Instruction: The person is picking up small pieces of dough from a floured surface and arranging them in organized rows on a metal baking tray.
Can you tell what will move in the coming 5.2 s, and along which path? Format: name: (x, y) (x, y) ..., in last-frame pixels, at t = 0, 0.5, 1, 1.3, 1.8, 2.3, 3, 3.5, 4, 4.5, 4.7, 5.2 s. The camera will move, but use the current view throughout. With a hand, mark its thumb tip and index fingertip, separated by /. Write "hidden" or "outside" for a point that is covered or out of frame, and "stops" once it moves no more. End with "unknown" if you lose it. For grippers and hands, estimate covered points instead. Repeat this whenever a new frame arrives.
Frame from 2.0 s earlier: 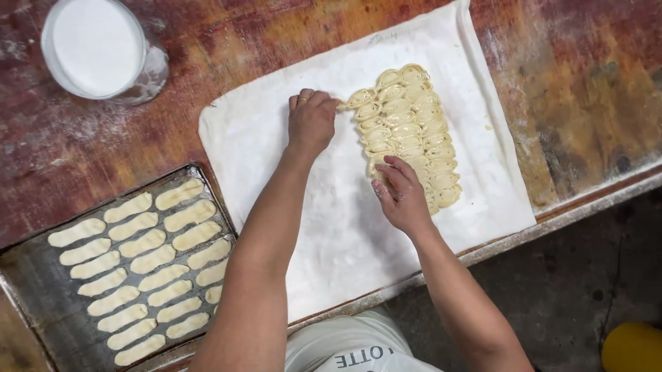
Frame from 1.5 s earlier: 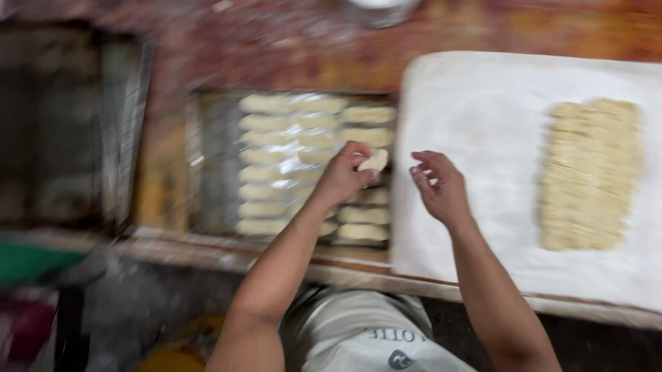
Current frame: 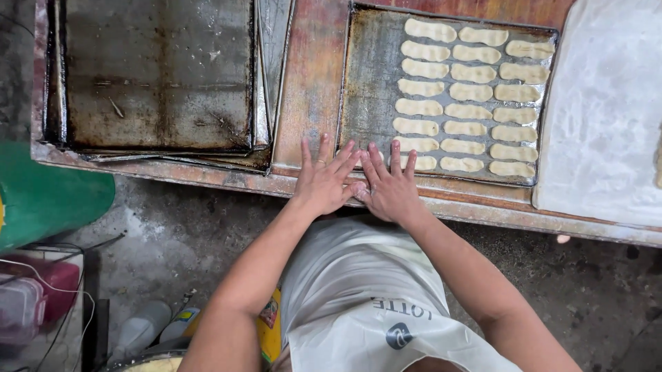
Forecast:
pale dough piece: hidden hidden outside outside (582, 149) (361, 144) (361, 144) (365, 162) (362, 145) stops
pale dough piece: hidden hidden hidden hidden hidden hidden hidden hidden hidden (649, 166) (632, 181) (434, 140)
left hand: (362, 187)/(357, 154) (395, 152)/(390, 113) (660, 196)/outside (654, 188)/(648, 186) (571, 159)/(575, 148) (355, 141)/(358, 135) (358, 145)/(364, 128) (371, 163)/(361, 134) (594, 167)/(596, 161) (658, 172)/(653, 171) (640, 183)/(644, 178) (439, 142)/(444, 130)
right hand: (354, 188)/(363, 158) (469, 172)/(489, 141) outside outside (604, 153)/(599, 125) (365, 141)/(366, 138) (365, 154)/(370, 134) (367, 175)/(374, 139) (613, 178)/(615, 173) outside outside (451, 140)/(452, 132)

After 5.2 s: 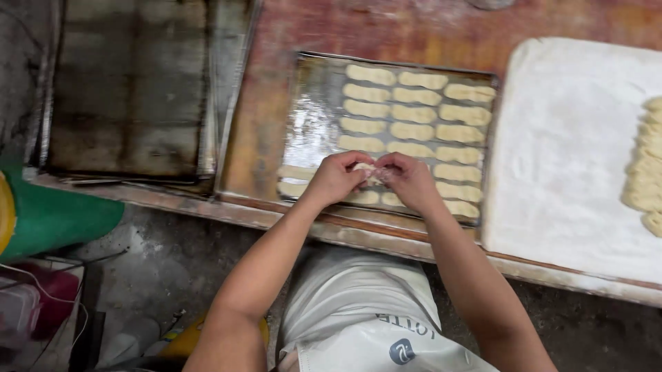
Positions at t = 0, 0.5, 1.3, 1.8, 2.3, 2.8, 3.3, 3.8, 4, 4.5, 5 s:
pale dough piece: (367, 172) (307, 158) (298, 175) (302, 158) stops
pale dough piece: hidden hidden hidden hidden (633, 202) (587, 191) (339, 154) (309, 146) (309, 144) (309, 144) (302, 141)
left hand: (367, 173)/(372, 162) (289, 156)/(294, 144) (297, 182)/(298, 154) (382, 161)/(382, 126) (640, 210)/(644, 201) (608, 183)/(606, 182) (335, 157)/(338, 146) (297, 145)/(301, 134) (298, 146)/(300, 134) (307, 162)/(304, 132) (527, 178)/(526, 173)
right hand: (378, 172)/(379, 164) (318, 164)/(318, 152) (291, 183)/(308, 157) (425, 185)/(422, 181) (648, 222)/(649, 215) (652, 196)/(651, 188) (347, 158)/(347, 149) (316, 153)/(319, 145) (314, 147)/(317, 144) (296, 166)/(316, 139) (543, 198)/(545, 206)

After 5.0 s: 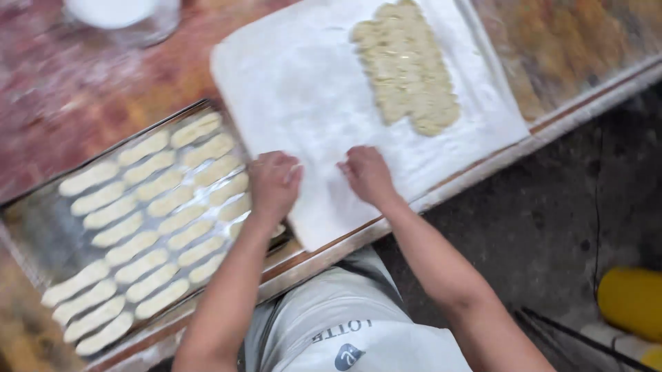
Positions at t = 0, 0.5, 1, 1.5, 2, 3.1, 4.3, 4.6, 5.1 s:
pale dough piece: hidden (388, 98) (273, 172) (213, 214) (325, 157) (79, 263) (64, 270) stops
pale dough piece: hidden hidden hidden (236, 229) (360, 134) (357, 143) (357, 143) (357, 135) (305, 143)
pale dough piece: hidden hidden hidden (258, 231) (368, 134) (364, 141) (364, 141) (368, 138) (365, 132)
left hand: (302, 168)/(299, 164) (398, 119)/(395, 119) (270, 178)/(269, 167) (210, 214)/(206, 203) (321, 162)/(324, 160) (71, 266)/(70, 262) (296, 179)/(293, 174) (358, 152)/(361, 146) (312, 161)/(313, 158)
right hand: (339, 165)/(347, 169) (417, 121)/(417, 117) (290, 158)/(266, 152) (246, 216)/(245, 208) (357, 164)/(357, 151) (85, 260)/(86, 253) (363, 148)/(362, 141) (372, 155)/(370, 146) (365, 147)/(367, 139)

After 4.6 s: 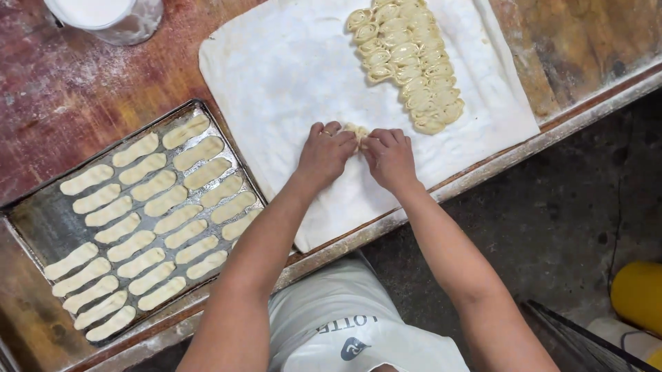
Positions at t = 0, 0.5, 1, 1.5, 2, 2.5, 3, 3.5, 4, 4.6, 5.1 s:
pale dough piece: (351, 132) (297, 141) (93, 219) (61, 241) (43, 250) (59, 242) (52, 243) stops
pale dough piece: (362, 135) (359, 130) (364, 131) (364, 131) (364, 131) (364, 131) (364, 131) (303, 140) (64, 243) (54, 227) (41, 242)
left hand: (352, 150)/(356, 144) (304, 159)/(305, 156) (94, 227)/(82, 212) (55, 258)/(37, 241) (29, 263)/(24, 235) (58, 265)/(40, 238) (335, 151)/(342, 142) (301, 135)/(307, 130) (60, 249)/(56, 235) (36, 232)/(33, 227) (34, 260)/(29, 230)
right hand: (367, 153)/(365, 143) (359, 145)/(361, 137) (187, 206)/(182, 194) (70, 244)/(65, 231) (41, 258)/(35, 235) (73, 281)/(63, 240) (346, 168)/(350, 153) (336, 144)/(331, 131) (69, 244)/(67, 237) (56, 225)/(64, 219) (32, 263)/(42, 225)

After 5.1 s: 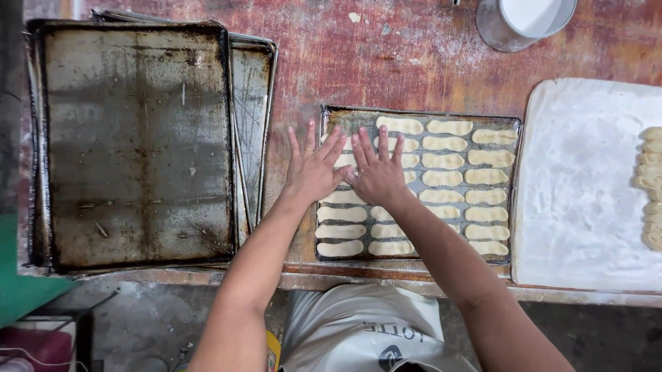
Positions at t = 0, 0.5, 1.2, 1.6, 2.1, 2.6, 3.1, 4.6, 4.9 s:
pale dough piece: (345, 153) hidden hidden (334, 139) stops
pale dough piece: hidden hidden (635, 168) (598, 197) (455, 167) (506, 170) (556, 203) (332, 120) (332, 120)
ring-shaped dough piece: hidden hidden hidden (612, 200) (466, 188) (545, 223) (604, 223) (594, 224) (594, 224)
left hand: (355, 168)/(344, 138) (395, 148)/(386, 120) (637, 185)/(635, 182) (600, 199)/(601, 195) (459, 174)/(449, 167) (513, 178)/(508, 169) (557, 209)/(562, 204) (350, 142)/(341, 112) (324, 136)/(314, 105)
right hand: (343, 168)/(354, 139) (450, 202)/(469, 169) (642, 228)/(640, 220) (642, 201)/(639, 192) (467, 189)/(464, 183) (562, 226)/(553, 220) (598, 233)/(601, 229) (338, 145)/(350, 116) (327, 145)/(343, 115)

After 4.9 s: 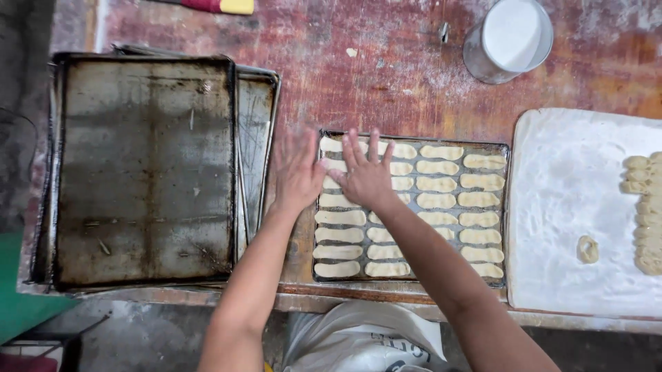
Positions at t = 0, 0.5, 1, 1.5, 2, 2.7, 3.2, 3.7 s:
metal baking tray with dough strips: (411, 209) (411, 209) (409, 208) (404, 216) (383, 223) (402, 238) (444, 197) (436, 172)
left hand: (325, 159)/(317, 130) (312, 211)/(307, 204) (323, 231)/(310, 224) (304, 225)/(306, 224) (285, 238)/(292, 248) (331, 299)/(345, 272) (438, 272)/(442, 283) (390, 272)/(382, 255)
right hand: (328, 168)/(344, 140) (394, 237)/(408, 209) (473, 261)/(495, 240) (503, 260)/(518, 247) (492, 252)/(498, 247) (520, 205)/(528, 184) (497, 281)/(479, 266) (511, 291)/(485, 281)

